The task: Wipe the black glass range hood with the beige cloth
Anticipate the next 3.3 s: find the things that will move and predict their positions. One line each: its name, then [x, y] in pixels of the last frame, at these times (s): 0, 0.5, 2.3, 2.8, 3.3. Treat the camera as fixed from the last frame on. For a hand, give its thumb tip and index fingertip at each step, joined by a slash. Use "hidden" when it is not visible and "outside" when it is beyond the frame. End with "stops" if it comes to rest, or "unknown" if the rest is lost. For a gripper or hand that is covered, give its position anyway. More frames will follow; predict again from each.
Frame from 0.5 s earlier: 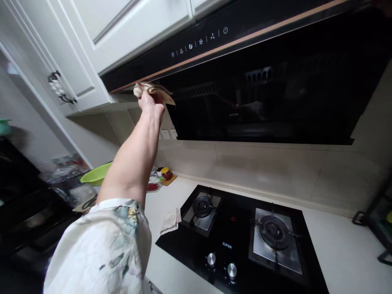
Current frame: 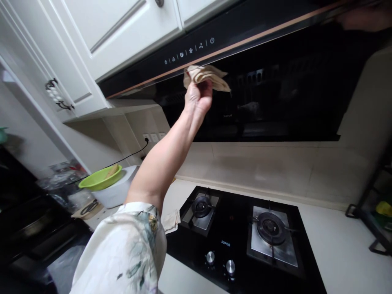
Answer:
beige cloth: [206, 77] [319, 44] [148, 97] [156, 93] [278, 54]
left hand: [195, 73]/[196, 69] [300, 40]/[310, 36] [136, 101]/[140, 95] [157, 92]/[156, 89] [270, 52]/[269, 52]

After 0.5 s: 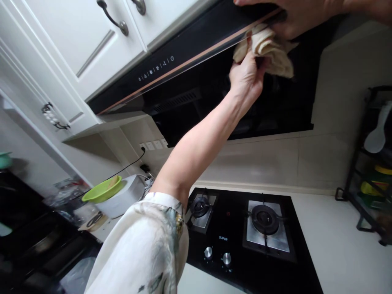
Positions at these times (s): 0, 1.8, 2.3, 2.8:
beige cloth: [266, 49] [133, 109] [139, 105] [235, 60]
left hand: [252, 46]/[255, 43] [122, 115]/[124, 109] [140, 104]/[138, 102] [229, 59]/[226, 60]

